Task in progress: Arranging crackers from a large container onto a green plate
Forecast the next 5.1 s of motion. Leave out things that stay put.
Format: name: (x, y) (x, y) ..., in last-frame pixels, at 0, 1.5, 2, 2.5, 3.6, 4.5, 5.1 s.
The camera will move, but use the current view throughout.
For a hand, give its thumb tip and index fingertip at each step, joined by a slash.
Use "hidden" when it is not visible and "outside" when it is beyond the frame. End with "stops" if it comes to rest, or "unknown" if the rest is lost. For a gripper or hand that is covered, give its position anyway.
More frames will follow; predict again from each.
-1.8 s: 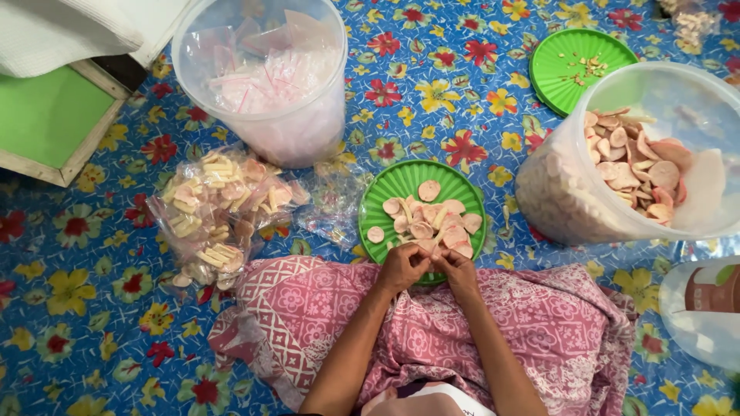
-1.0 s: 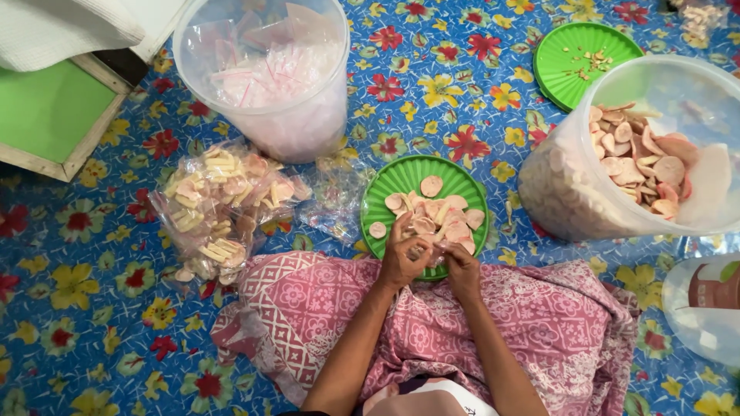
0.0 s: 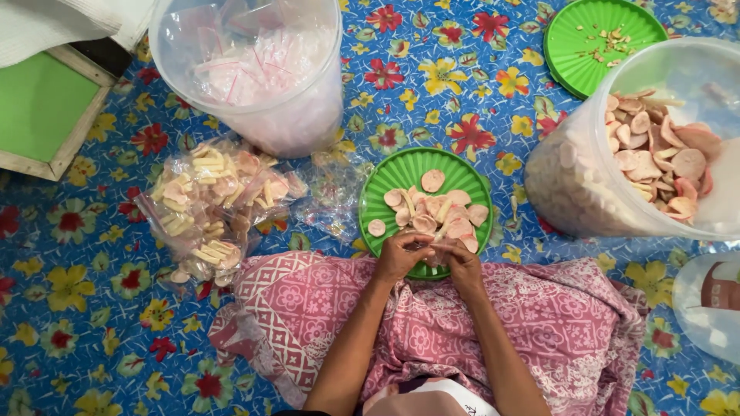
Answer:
small clear plastic cracker bag: (432, 254) (424, 247) (422, 243) (430, 249) (439, 256) (433, 248) (431, 248)
left hand: (434, 252)/(432, 235) (414, 231)/(410, 227) (414, 229)/(411, 224) (423, 240)/(423, 235) (436, 258)/(439, 247) (433, 252)/(431, 230) (432, 246)/(428, 231)
right hand: (441, 254)/(436, 250) (438, 253)/(445, 238) (444, 254)/(446, 245) (448, 256)/(457, 252) (449, 254)/(460, 238) (445, 247)/(455, 232) (436, 254)/(445, 234)

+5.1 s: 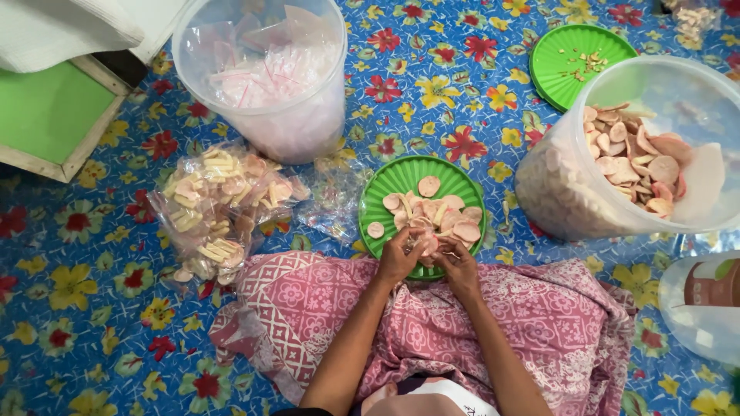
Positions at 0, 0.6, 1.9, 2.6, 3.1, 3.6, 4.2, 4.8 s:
small clear plastic cracker bag: (428, 246) (427, 257) (420, 257) (426, 258) (431, 260) (431, 255) (432, 259) (432, 265)
left hand: (429, 244)/(425, 230) (421, 243)/(419, 230) (414, 239)/(414, 238) (435, 258)/(432, 238) (436, 263)/(432, 251) (432, 246)/(432, 240) (428, 251)/(428, 244) (429, 252)/(424, 252)
right hand: (432, 253)/(441, 234) (434, 251)/(443, 236) (421, 260)/(426, 242) (440, 249)/(439, 237) (445, 245)/(441, 239) (442, 244)/(442, 236) (437, 245)/(437, 239) (435, 252)/(438, 251)

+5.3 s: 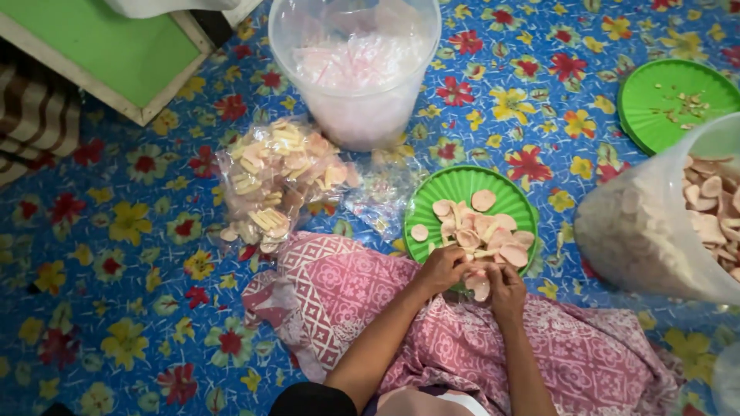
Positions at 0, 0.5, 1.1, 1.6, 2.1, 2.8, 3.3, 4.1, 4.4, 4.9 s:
small clear plastic cracker bag: (475, 278) (336, 174) (287, 145) (277, 142) stops
small clear plastic cracker bag: hidden hidden hidden hidden (378, 187) (385, 189) (439, 222) (476, 264) stops
left hand: (475, 268)/(463, 266) (336, 186)/(326, 180) (308, 178)/(294, 169) (415, 217)/(400, 198) (397, 209)/(393, 196) (392, 195)/(391, 193) (434, 220)/(435, 216) (468, 263)/(464, 238) (466, 260)/(466, 247) (465, 249)/(458, 248)

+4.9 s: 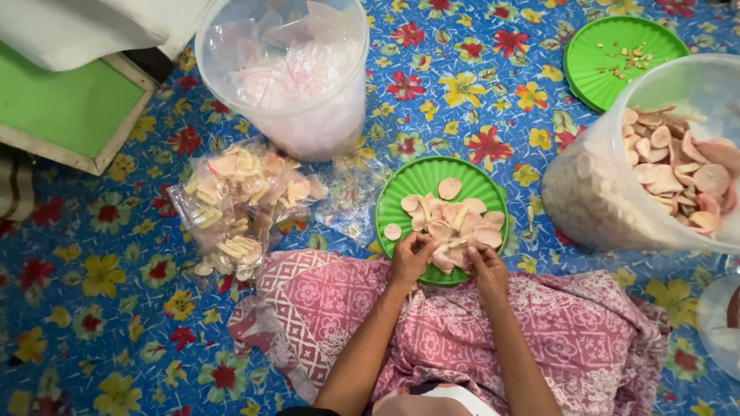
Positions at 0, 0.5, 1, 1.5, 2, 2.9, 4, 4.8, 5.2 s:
small clear plastic cracker bag: (449, 252) (444, 252) (451, 258) (448, 259) (447, 261) (453, 253) (447, 263) (435, 246) (432, 241)
left hand: (437, 242)/(430, 241) (423, 238)/(414, 229) (451, 255)/(447, 250) (444, 257)/(443, 256) (448, 259)/(443, 258) (450, 255)/(448, 241) (446, 254)/(445, 250) (433, 241)/(429, 235) (428, 232)/(422, 228)
right hand: (472, 249)/(470, 245) (464, 250)/(466, 248) (451, 257)/(451, 257) (453, 259)/(457, 258) (454, 262)/(449, 257) (460, 261)/(458, 254) (455, 266)/(449, 257) (470, 253)/(468, 244) (466, 245)/(464, 233)

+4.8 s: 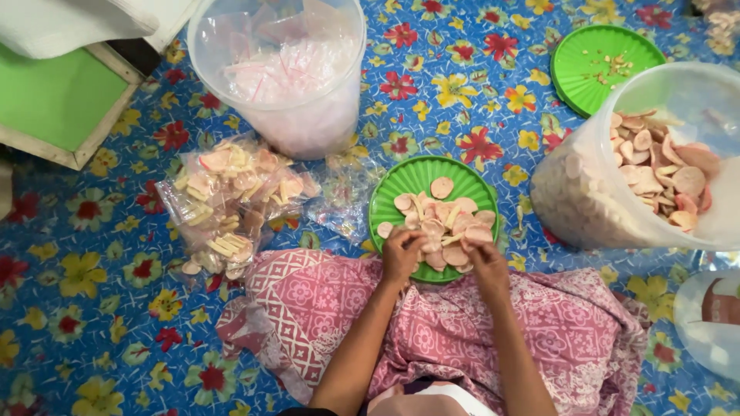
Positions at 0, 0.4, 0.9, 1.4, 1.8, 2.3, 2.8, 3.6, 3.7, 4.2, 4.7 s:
small clear plastic cracker bag: (429, 244) (426, 238) (431, 244) (441, 254) (443, 256) (428, 239) (427, 234) (442, 250) stops
left hand: (427, 238)/(423, 233) (423, 230)/(417, 225) (428, 239)/(426, 232) (443, 255)/(443, 243) (445, 261)/(448, 247) (421, 232)/(418, 224) (425, 230)/(420, 222) (436, 249)/(436, 230) (437, 251)/(436, 225) (442, 257)/(443, 229) (441, 252)/(445, 241)
right hand: (464, 249)/(462, 241) (459, 242)/(457, 230) (462, 245)/(467, 239) (452, 255)/(456, 246) (445, 259)/(454, 245) (452, 238)/(454, 228) (438, 245)/(438, 238) (458, 251)/(459, 244) (459, 250)/(460, 243) (449, 255)/(457, 241) (451, 252)/(464, 234)

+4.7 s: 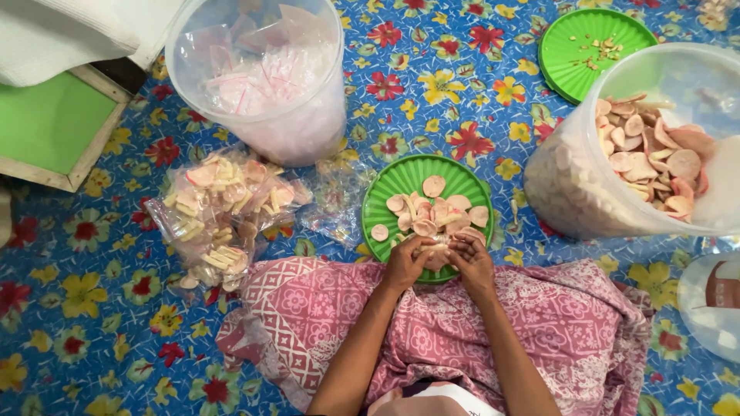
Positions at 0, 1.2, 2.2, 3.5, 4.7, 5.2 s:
small clear plastic cracker bag: (436, 254) (430, 246) (438, 252) (436, 250) (434, 264) (353, 232)
left hand: (435, 253)/(438, 241) (423, 240)/(423, 223) (431, 254)/(429, 227) (432, 248)/(433, 231) (431, 254)/(429, 253) (337, 225)/(333, 220)
right hand: (446, 252)/(457, 233) (454, 249)/(458, 238) (451, 252)/(455, 240) (444, 252)/(450, 229) (441, 260)/(442, 260) (450, 248)/(448, 248)

